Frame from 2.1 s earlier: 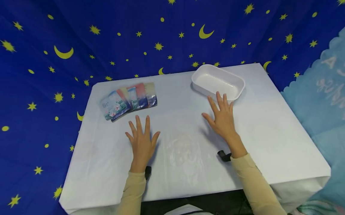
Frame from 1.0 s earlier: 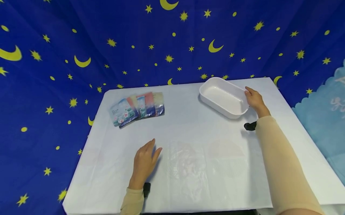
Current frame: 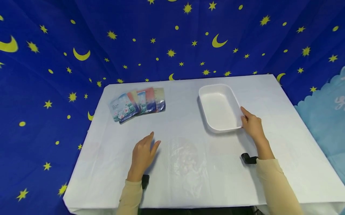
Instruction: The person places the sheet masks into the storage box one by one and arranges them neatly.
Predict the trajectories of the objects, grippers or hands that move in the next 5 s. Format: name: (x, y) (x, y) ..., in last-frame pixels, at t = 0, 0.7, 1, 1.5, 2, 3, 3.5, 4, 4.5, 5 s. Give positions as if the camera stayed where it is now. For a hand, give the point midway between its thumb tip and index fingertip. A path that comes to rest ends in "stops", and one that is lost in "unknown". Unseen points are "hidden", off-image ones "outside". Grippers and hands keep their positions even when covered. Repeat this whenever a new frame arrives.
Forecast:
white plastic storage box: (220, 108) (214, 125) stops
light blue floral mask packet: (122, 107) (122, 107) (122, 107) (123, 106) (121, 106) (130, 103) (165, 102) (203, 114) (212, 122) (215, 122)
left hand: (155, 137) (125, 121) (113, 115) (111, 113) (111, 114) (119, 108) (152, 108) (191, 116) (204, 122) (210, 123)
right hand: (241, 111) (236, 132) stops

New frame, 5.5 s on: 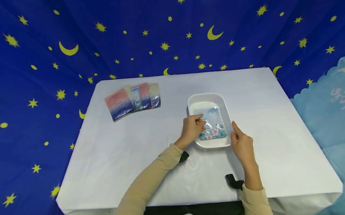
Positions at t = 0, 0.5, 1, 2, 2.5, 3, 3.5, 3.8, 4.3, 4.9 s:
pink and blue mask packet: (119, 105) (119, 105) (119, 105) (118, 103) (118, 103) (119, 101) (129, 94) (148, 89) (191, 104) (208, 116)
left hand: (204, 118) (174, 109) (116, 102) (110, 110) (112, 113) (110, 111) (120, 103) (137, 100) (178, 111) (199, 120)

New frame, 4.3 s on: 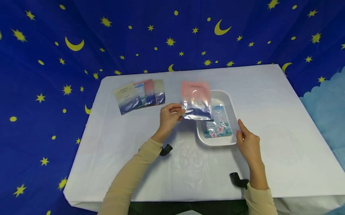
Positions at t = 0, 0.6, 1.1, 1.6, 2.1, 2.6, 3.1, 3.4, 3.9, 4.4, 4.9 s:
pink and blue mask packet: (196, 101) (214, 113) (217, 117) (212, 120) stops
beige and blue mask packet: (128, 99) (128, 99) (128, 99) (128, 99) (128, 99) (128, 99) (126, 97) (126, 97) (126, 97) (128, 96) (132, 87)
left hand: (183, 109) (204, 118) (209, 120) (200, 116) (155, 100) (116, 99) (120, 106) (122, 107) (119, 109) (120, 107) (126, 100)

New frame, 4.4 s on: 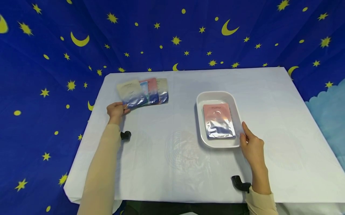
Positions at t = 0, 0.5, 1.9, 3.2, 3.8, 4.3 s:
beige and blue mask packet: (132, 94) (137, 85) (212, 108) (219, 122) stops
left hand: (123, 105) (130, 98) (199, 117) (188, 108) (134, 88) (126, 97)

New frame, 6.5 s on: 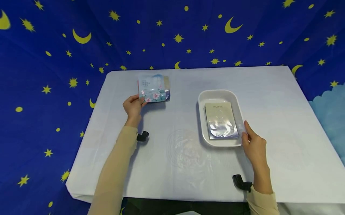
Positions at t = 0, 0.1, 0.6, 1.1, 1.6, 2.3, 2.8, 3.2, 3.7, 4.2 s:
light blue floral mask packet: (152, 88) (157, 86) (184, 91) (208, 105) (219, 112) (222, 123) stops
left hand: (141, 97) (146, 96) (169, 101) (193, 113) (207, 116) (214, 118) (180, 102) (138, 86) (141, 94) (139, 99)

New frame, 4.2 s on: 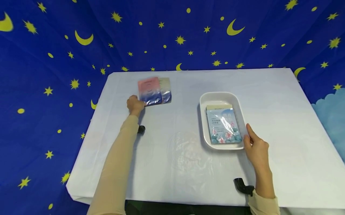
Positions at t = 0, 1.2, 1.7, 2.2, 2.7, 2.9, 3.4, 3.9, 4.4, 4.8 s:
pink and blue mask packet: (150, 91) (152, 89) (159, 82) (186, 86) (212, 103) (210, 109) (217, 117) (220, 120) stops
left hand: (140, 101) (141, 99) (147, 95) (170, 100) (198, 115) (202, 117) (206, 121) (212, 125) (193, 109) (155, 89)

